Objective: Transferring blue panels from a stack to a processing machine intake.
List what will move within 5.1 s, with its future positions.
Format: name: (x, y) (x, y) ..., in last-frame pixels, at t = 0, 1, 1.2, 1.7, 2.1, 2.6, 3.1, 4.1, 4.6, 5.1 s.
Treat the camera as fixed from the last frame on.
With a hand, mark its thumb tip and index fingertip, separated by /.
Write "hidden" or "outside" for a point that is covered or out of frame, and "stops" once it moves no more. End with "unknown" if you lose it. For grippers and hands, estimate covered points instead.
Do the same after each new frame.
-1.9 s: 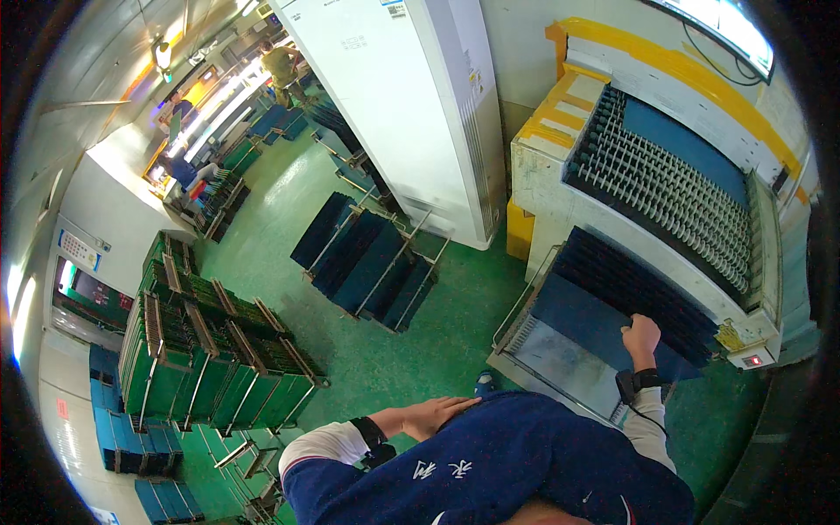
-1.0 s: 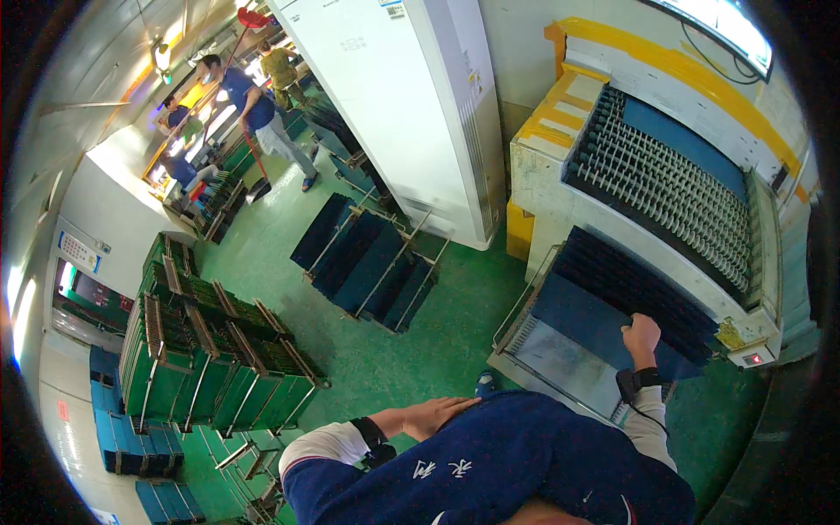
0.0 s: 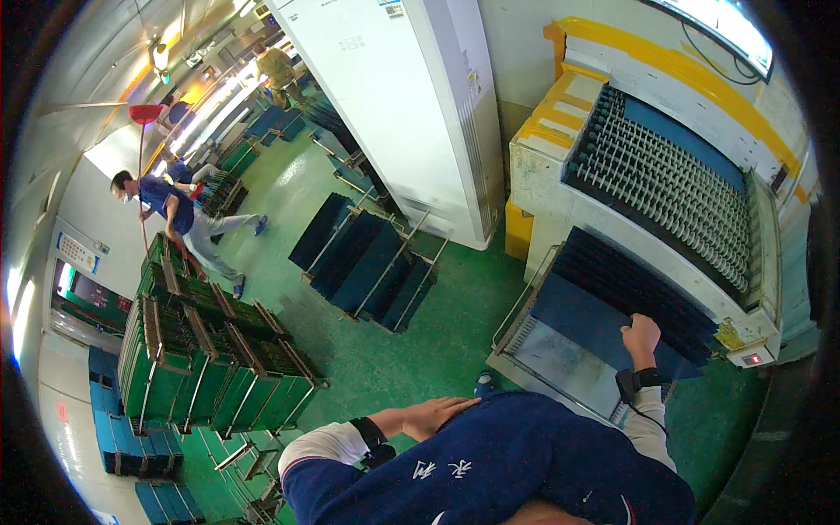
blue panel: (604, 327) (603, 329) (618, 326) (686, 290) (728, 209) (712, 211) (702, 191) (692, 177) stops
left hand: (448, 446)/(478, 398) (444, 445)/(476, 399) (449, 441)/(474, 400) (459, 433)/(482, 401) (463, 438)/(485, 402) (466, 447)/(481, 410) (468, 447)/(481, 410) (457, 453)/(482, 411) (450, 446)/(474, 404) (446, 441)/(471, 400)
right hand: (624, 331)/(633, 321) (624, 331)/(632, 324) (621, 329)/(629, 325) (700, 316)/(711, 301) (747, 295)/(748, 284) (703, 244)/(702, 245) (691, 221)/(685, 222) (630, 315)/(633, 307) (623, 330)/(627, 320) (619, 337)/(626, 333)

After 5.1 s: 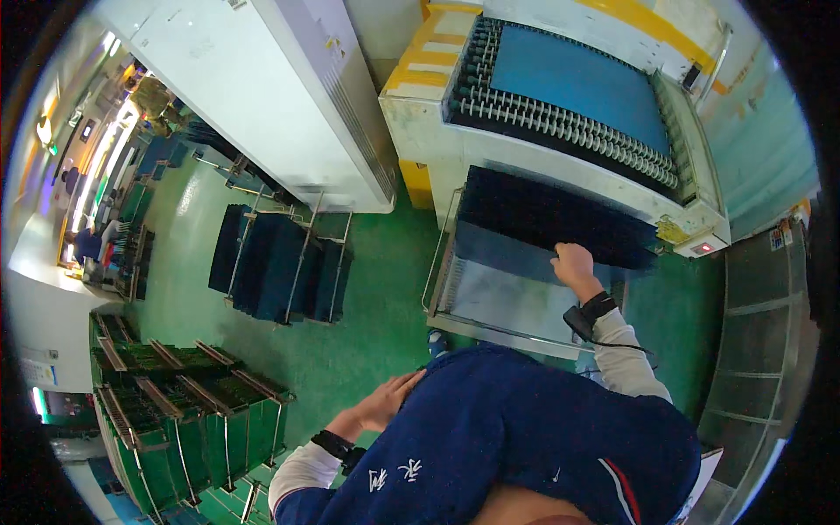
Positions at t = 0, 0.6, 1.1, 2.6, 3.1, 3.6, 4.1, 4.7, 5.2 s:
right hand: (552, 261)/(559, 256) (552, 249)/(558, 243) stops

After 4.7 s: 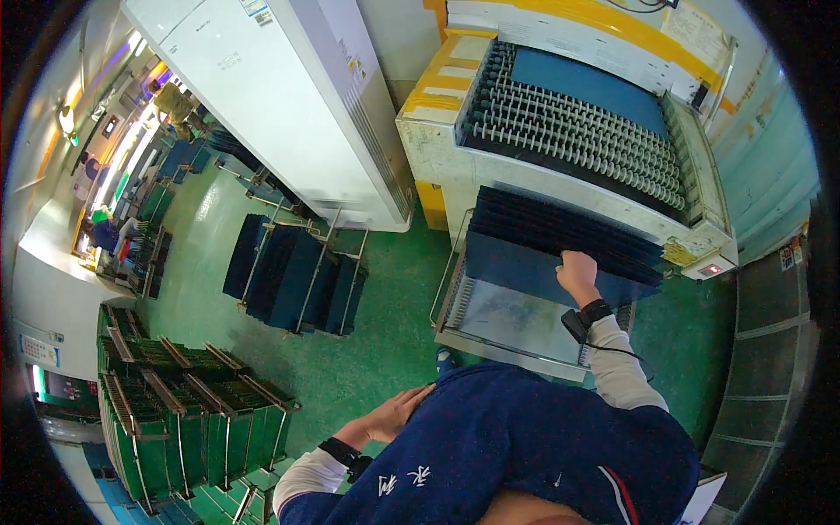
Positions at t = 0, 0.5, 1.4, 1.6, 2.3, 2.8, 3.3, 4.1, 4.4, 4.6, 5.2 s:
blue panel: (550, 272) (549, 270) (549, 270) (548, 270) (543, 270) (608, 160) (592, 143) (595, 133) (583, 121) stops
right hand: (559, 269)/(565, 263) (559, 268)/(565, 262) (559, 268)/(565, 264) (559, 268)/(565, 263) (565, 267)/(569, 257) (687, 221)/(686, 212) (629, 199)/(631, 201) (604, 190)/(596, 194) (602, 191)/(596, 193) (582, 211)/(576, 218) (563, 262)/(564, 249)

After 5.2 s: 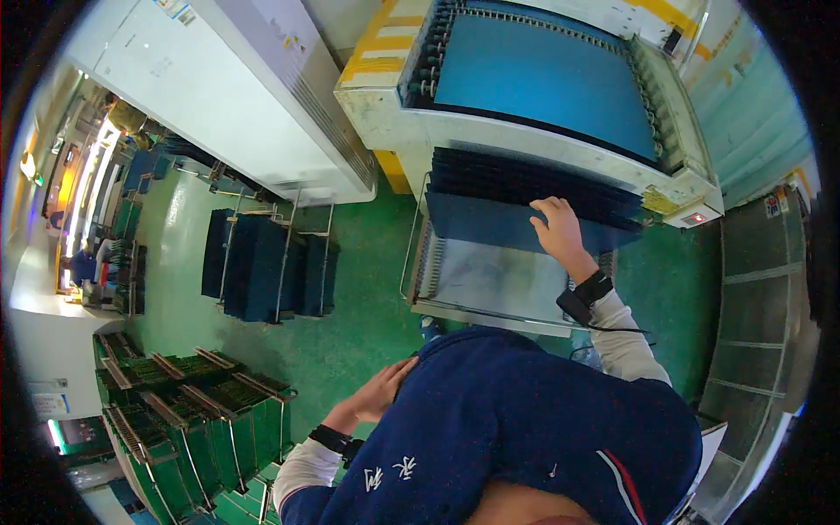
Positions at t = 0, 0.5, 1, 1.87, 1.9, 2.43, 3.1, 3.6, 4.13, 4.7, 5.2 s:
right hand: (534, 220)/(534, 206) (530, 229)/(536, 225) (532, 223)/(536, 213) (529, 230)/(534, 220) (529, 230)/(534, 220) (528, 226)/(534, 215) stops

